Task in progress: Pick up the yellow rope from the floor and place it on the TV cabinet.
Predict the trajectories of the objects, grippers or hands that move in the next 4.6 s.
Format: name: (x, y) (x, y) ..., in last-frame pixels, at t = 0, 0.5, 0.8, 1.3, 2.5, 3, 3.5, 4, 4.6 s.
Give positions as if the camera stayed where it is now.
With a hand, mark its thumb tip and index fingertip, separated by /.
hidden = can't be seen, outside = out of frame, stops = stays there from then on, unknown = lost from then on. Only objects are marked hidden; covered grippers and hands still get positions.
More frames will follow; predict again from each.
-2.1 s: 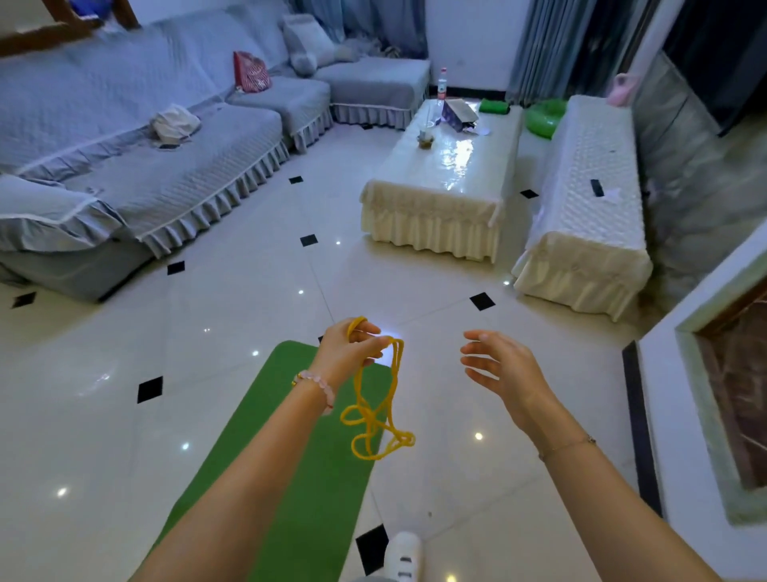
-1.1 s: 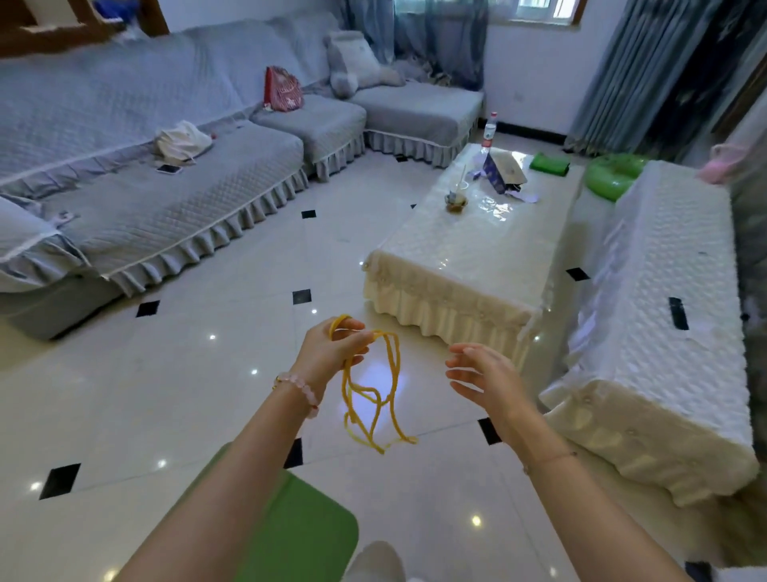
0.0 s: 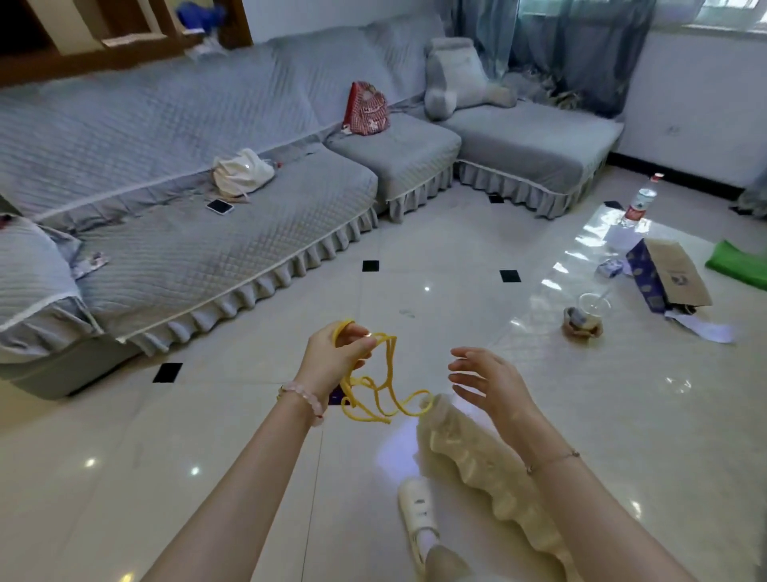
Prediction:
yellow rope: (375, 382) (380, 234) (387, 194) (421, 138) (552, 79) (611, 62) (684, 47) (766, 47) outside
left hand: (376, 339)/(368, 336) (384, 204)/(379, 201) (397, 175)/(393, 172) (434, 129)/(432, 127) (567, 67)/(567, 68) (627, 49)/(626, 51) (711, 27)/(712, 32) outside outside
right hand: (467, 358)/(450, 355) (444, 214)/(434, 212) (445, 186)/(437, 184) (466, 148)/(459, 143) (588, 86)/(583, 83) (632, 81)/(628, 77) (712, 55)/(714, 53) outside outside

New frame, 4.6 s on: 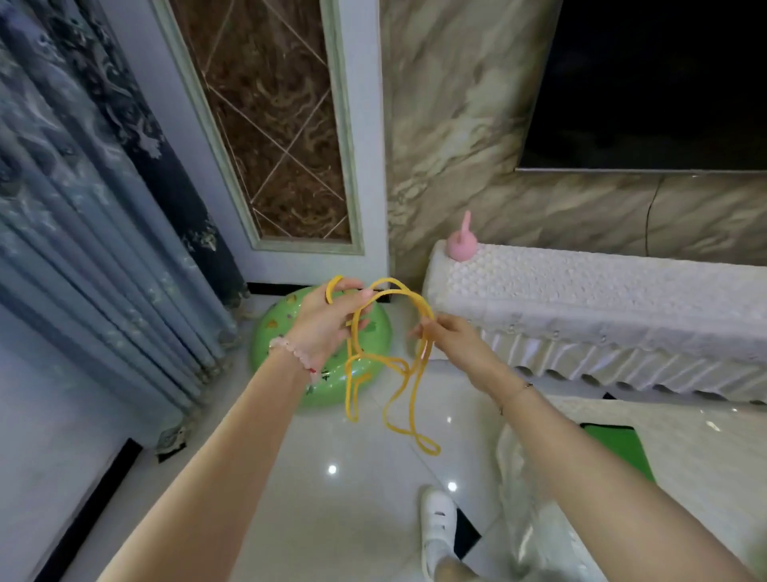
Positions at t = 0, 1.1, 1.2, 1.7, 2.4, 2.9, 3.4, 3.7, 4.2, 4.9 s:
yellow rope: (388, 358) (430, 169) (432, 154) (461, 143) (485, 155) (488, 149) (465, 161) (461, 159) (456, 160) (455, 163)
left hand: (371, 295)/(366, 287) (422, 167)/(420, 167) (423, 158)/(422, 152) (473, 166)/(470, 163) (463, 168)/(463, 165) (452, 160)/(450, 164) (460, 147)/(468, 154) (464, 138)/(473, 153) (462, 157)/(463, 152) (459, 163)/(456, 161)
right hand: (421, 322)/(413, 334) (448, 119)/(452, 124) (451, 116)/(451, 121) (475, 93)/(476, 99) (553, 127)/(546, 129) (571, 123)/(564, 127) (474, 153)/(477, 152) (468, 149)/(467, 153) (472, 162)/(471, 157) (469, 177)/(463, 174)

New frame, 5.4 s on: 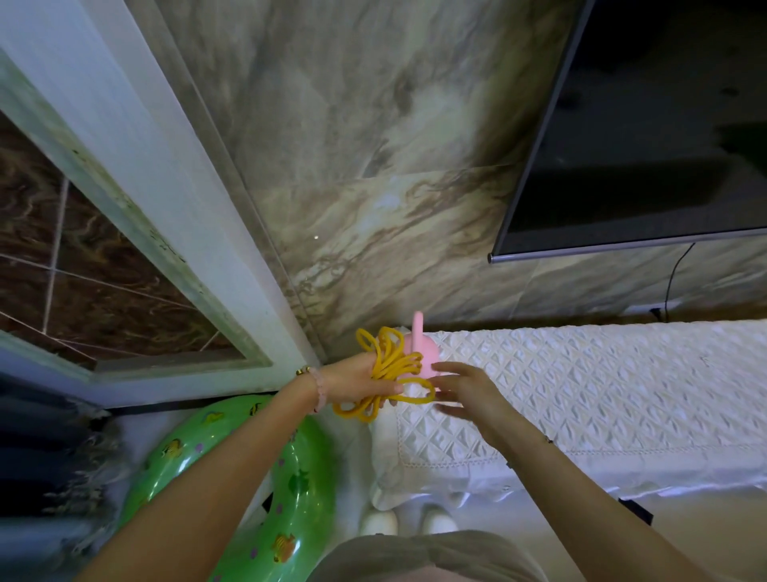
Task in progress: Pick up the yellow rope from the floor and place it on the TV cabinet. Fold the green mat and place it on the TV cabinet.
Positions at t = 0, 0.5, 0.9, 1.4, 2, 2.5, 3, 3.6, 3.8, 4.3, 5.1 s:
yellow rope: (383, 372) (379, 388) (398, 369) (416, 383) (414, 410) (415, 408) (412, 411) stops
left hand: (398, 390)/(398, 384) (357, 369)/(341, 371) (393, 347)/(394, 349) (427, 378)/(430, 371) (426, 420)/(416, 400) (409, 402)/(405, 395) (393, 421)/(381, 406) (383, 409)/(387, 403) (385, 387)/(395, 390) (412, 346)/(424, 353) (464, 451)/(475, 483)
right hand: (429, 380)/(422, 369) (384, 426)/(378, 386) (411, 336)/(400, 344) (431, 351)/(407, 369) (415, 412)/(419, 398) (416, 414)/(439, 387) (408, 414)/(438, 394) (426, 406)/(425, 396) (438, 392)/(429, 390) (490, 362)/(472, 360) (593, 571)/(558, 536)

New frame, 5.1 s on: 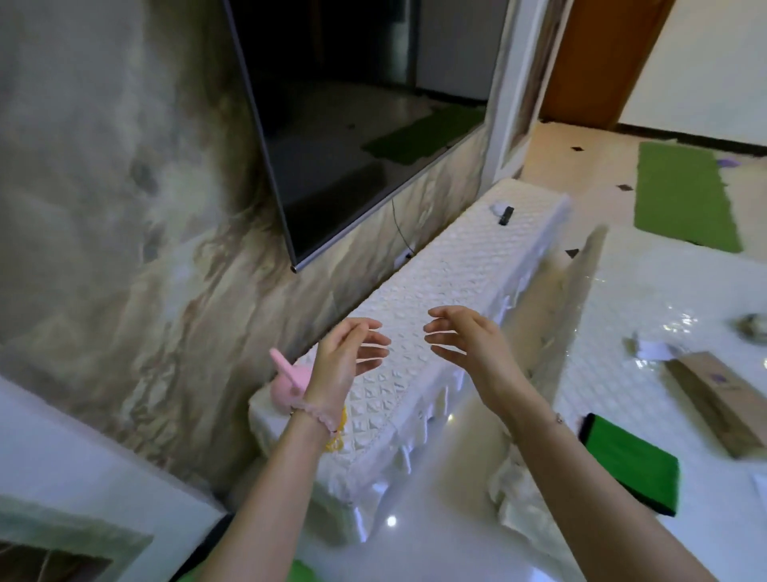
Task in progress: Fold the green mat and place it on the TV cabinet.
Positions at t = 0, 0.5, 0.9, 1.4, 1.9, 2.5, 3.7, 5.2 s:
left hand: (366, 324)/(382, 329) (685, 410)/(720, 430) outside outside unknown
right hand: (446, 313)/(427, 315) outside outside unknown

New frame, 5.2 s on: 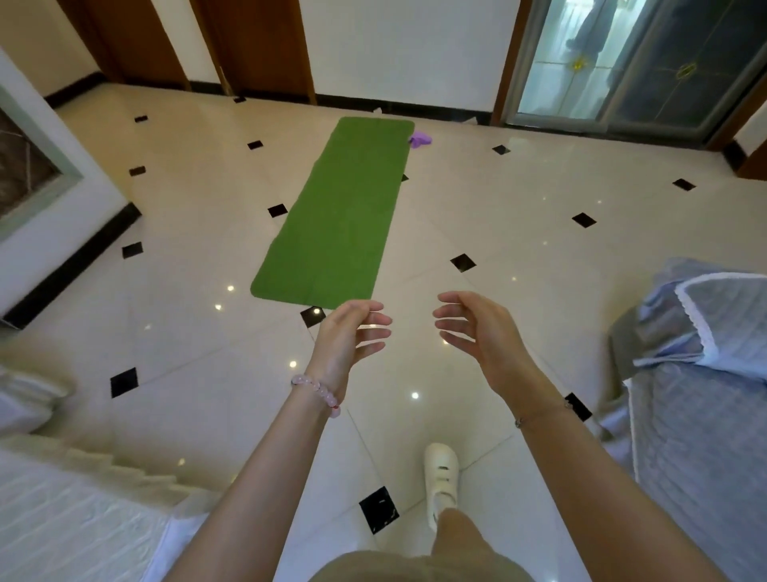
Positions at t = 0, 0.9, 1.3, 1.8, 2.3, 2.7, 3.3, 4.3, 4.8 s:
left hand: (367, 306)/(383, 307) (391, 129)/(401, 125) (374, 90)/(382, 86) (385, 55)/(391, 52) (382, 47)/(386, 47) (363, 51)/(366, 50) (373, 115)/(373, 111) (387, 199)/(384, 199) (348, 175)/(346, 173)
right hand: (457, 299)/(437, 299) (449, 116)/(438, 121) (426, 80)/(417, 83) (418, 47)/(412, 48) (407, 38)/(403, 42) (385, 42)/(382, 44) (373, 101)/(372, 101) (382, 188)/(368, 191) (357, 175)/(355, 172)

